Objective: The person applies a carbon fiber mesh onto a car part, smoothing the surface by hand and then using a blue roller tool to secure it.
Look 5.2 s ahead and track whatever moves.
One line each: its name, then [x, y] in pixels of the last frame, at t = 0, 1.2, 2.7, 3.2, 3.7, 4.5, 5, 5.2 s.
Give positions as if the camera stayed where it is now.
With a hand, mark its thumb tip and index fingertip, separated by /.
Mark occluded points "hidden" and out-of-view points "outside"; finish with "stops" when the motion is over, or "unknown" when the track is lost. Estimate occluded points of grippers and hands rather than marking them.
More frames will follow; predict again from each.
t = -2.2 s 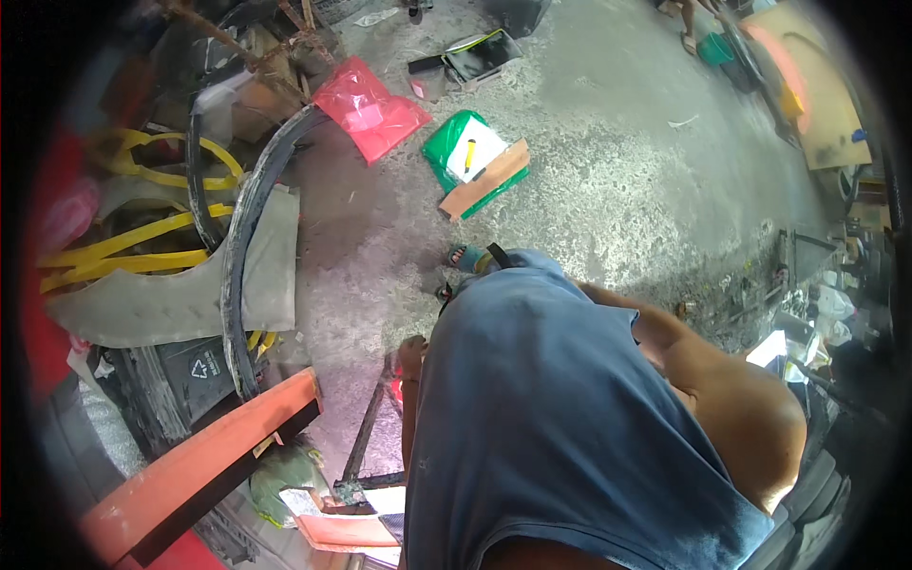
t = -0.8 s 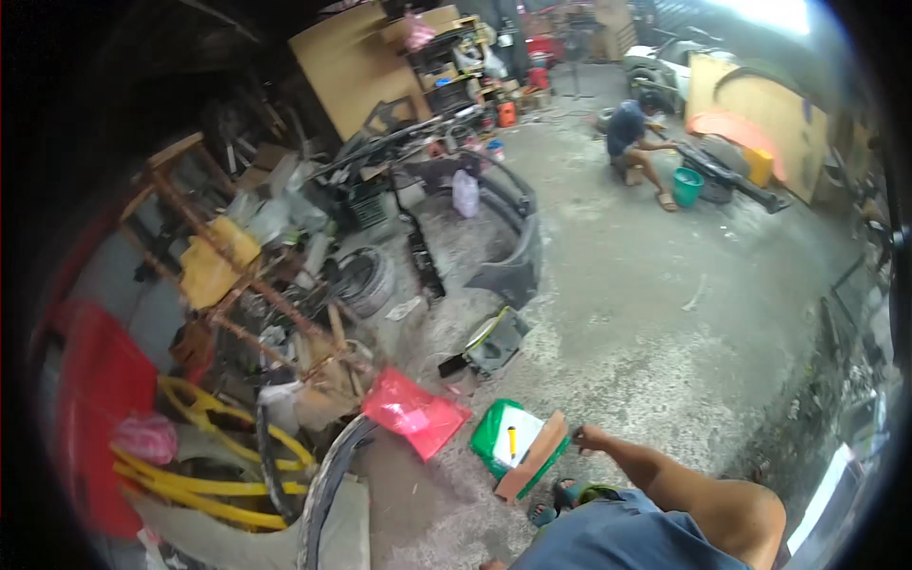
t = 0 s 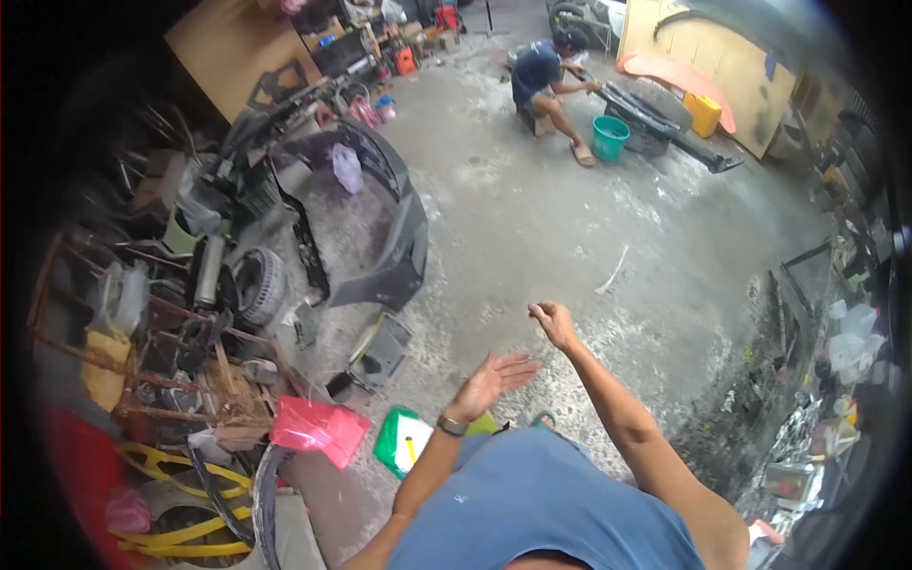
left hand: [491, 354]/[522, 353] [449, 222]/[446, 226] [403, 113]/[405, 116] [365, 98]/[365, 103] [399, 82]/[402, 87] [409, 71]/[412, 76] stops
right hand: [527, 306]/[526, 315] [573, 193]/[574, 196] [426, 54]/[427, 57] [349, 45]/[348, 47] [328, 53]/[327, 49] [329, 57]/[322, 56] stops

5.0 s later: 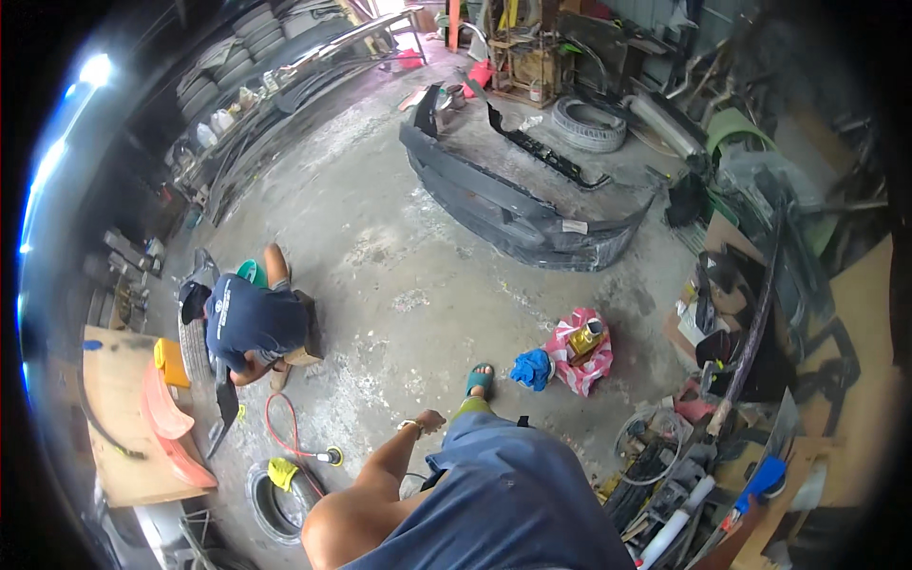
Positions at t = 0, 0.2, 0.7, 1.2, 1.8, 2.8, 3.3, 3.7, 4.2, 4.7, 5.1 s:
blue tape dispenser: [762, 482] [767, 479] [771, 479] [531, 338] [361, 173] [348, 101] [349, 74] [355, 57] [373, 41] [386, 29] [399, 18]
left hand: [445, 418]/[442, 424] [442, 409]/[439, 416] [415, 369]/[412, 375] [367, 353]/[367, 357] [313, 286]/[317, 292] [270, 38]/[279, 37] [296, 26]/[302, 26] [298, 12]/[302, 9] outside outside outside
right hand: [754, 491]/[769, 491] [759, 493]/[772, 495] [747, 500]/[760, 506] [533, 362]/[550, 362] [373, 186]/[380, 178] [354, 107]/[360, 102] [354, 79]/[359, 76] [359, 61]/[364, 59] [376, 45]/[380, 43] [389, 33]/[393, 31] [400, 21]/[404, 20]

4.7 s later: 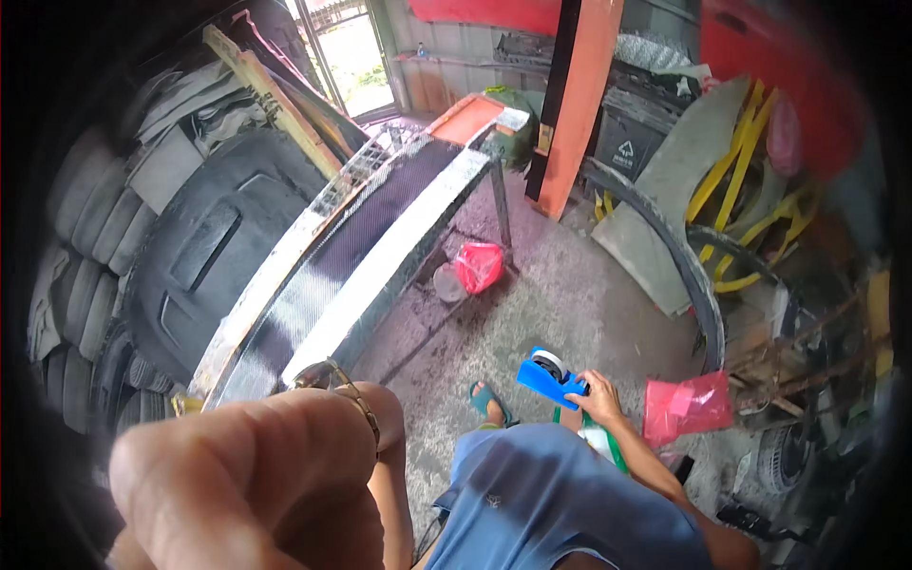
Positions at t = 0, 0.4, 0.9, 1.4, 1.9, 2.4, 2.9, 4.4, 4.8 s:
blue tape dispenser: [551, 378] [553, 265] [515, 177] [447, 188] [424, 210] [426, 211] [426, 209] [422, 199] [419, 198]
right hand: [568, 399]/[578, 383] [561, 284]/[573, 273] [536, 186]/[536, 175] [471, 181]/[461, 174] [444, 195]/[425, 186] [447, 200]/[425, 189] [448, 196]/[425, 185] [433, 190]/[429, 187] [433, 188]/[420, 186]

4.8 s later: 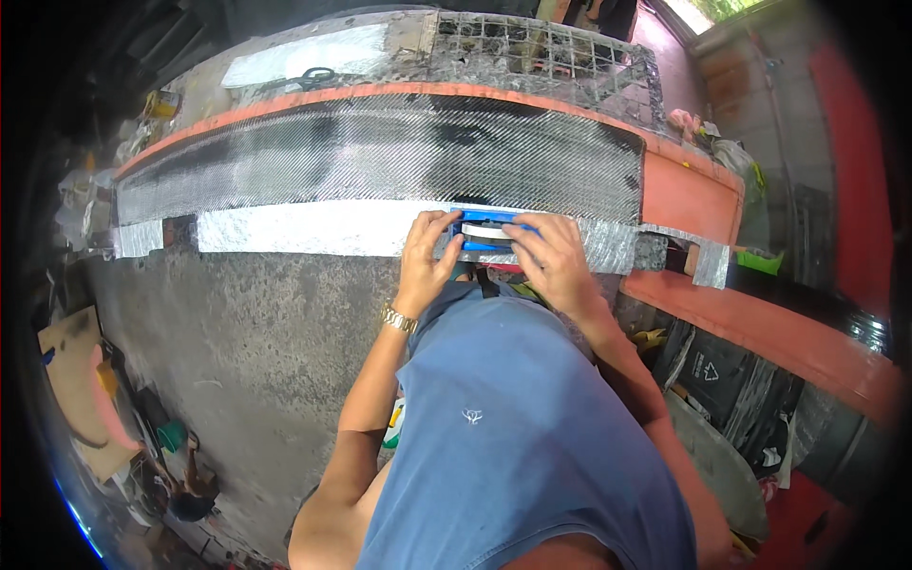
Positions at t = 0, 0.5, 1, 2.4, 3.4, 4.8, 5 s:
left hand: [459, 239]/[459, 215] [455, 245]/[455, 228] [467, 246]/[461, 226] [492, 248]/[491, 226] [503, 252]/[500, 226] [481, 254]/[474, 206] [477, 254]/[470, 204]
right hand: [521, 251]/[514, 230] [540, 254]/[529, 233] [534, 255]/[522, 235] [507, 232]/[512, 239] [541, 247]/[546, 254] [647, 251]/[647, 258] [655, 245]/[655, 249]

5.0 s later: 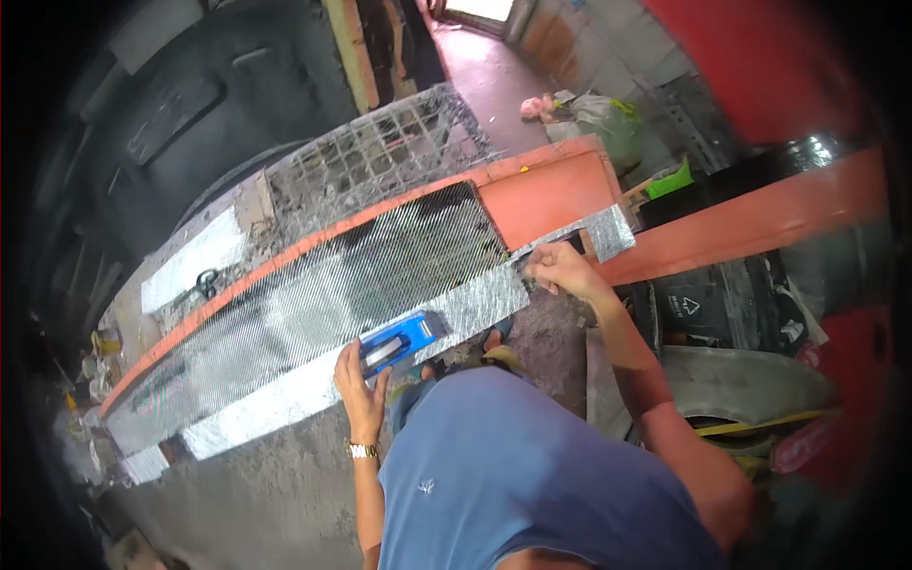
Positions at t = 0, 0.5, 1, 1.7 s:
left hand: [387, 372]/[354, 341] [378, 374]/[341, 343] [380, 377]/[344, 344] [382, 345]/[361, 336]
right hand: [525, 269]/[529, 272] [542, 245]/[546, 248] [573, 238]/[577, 240] [574, 244]/[578, 244]

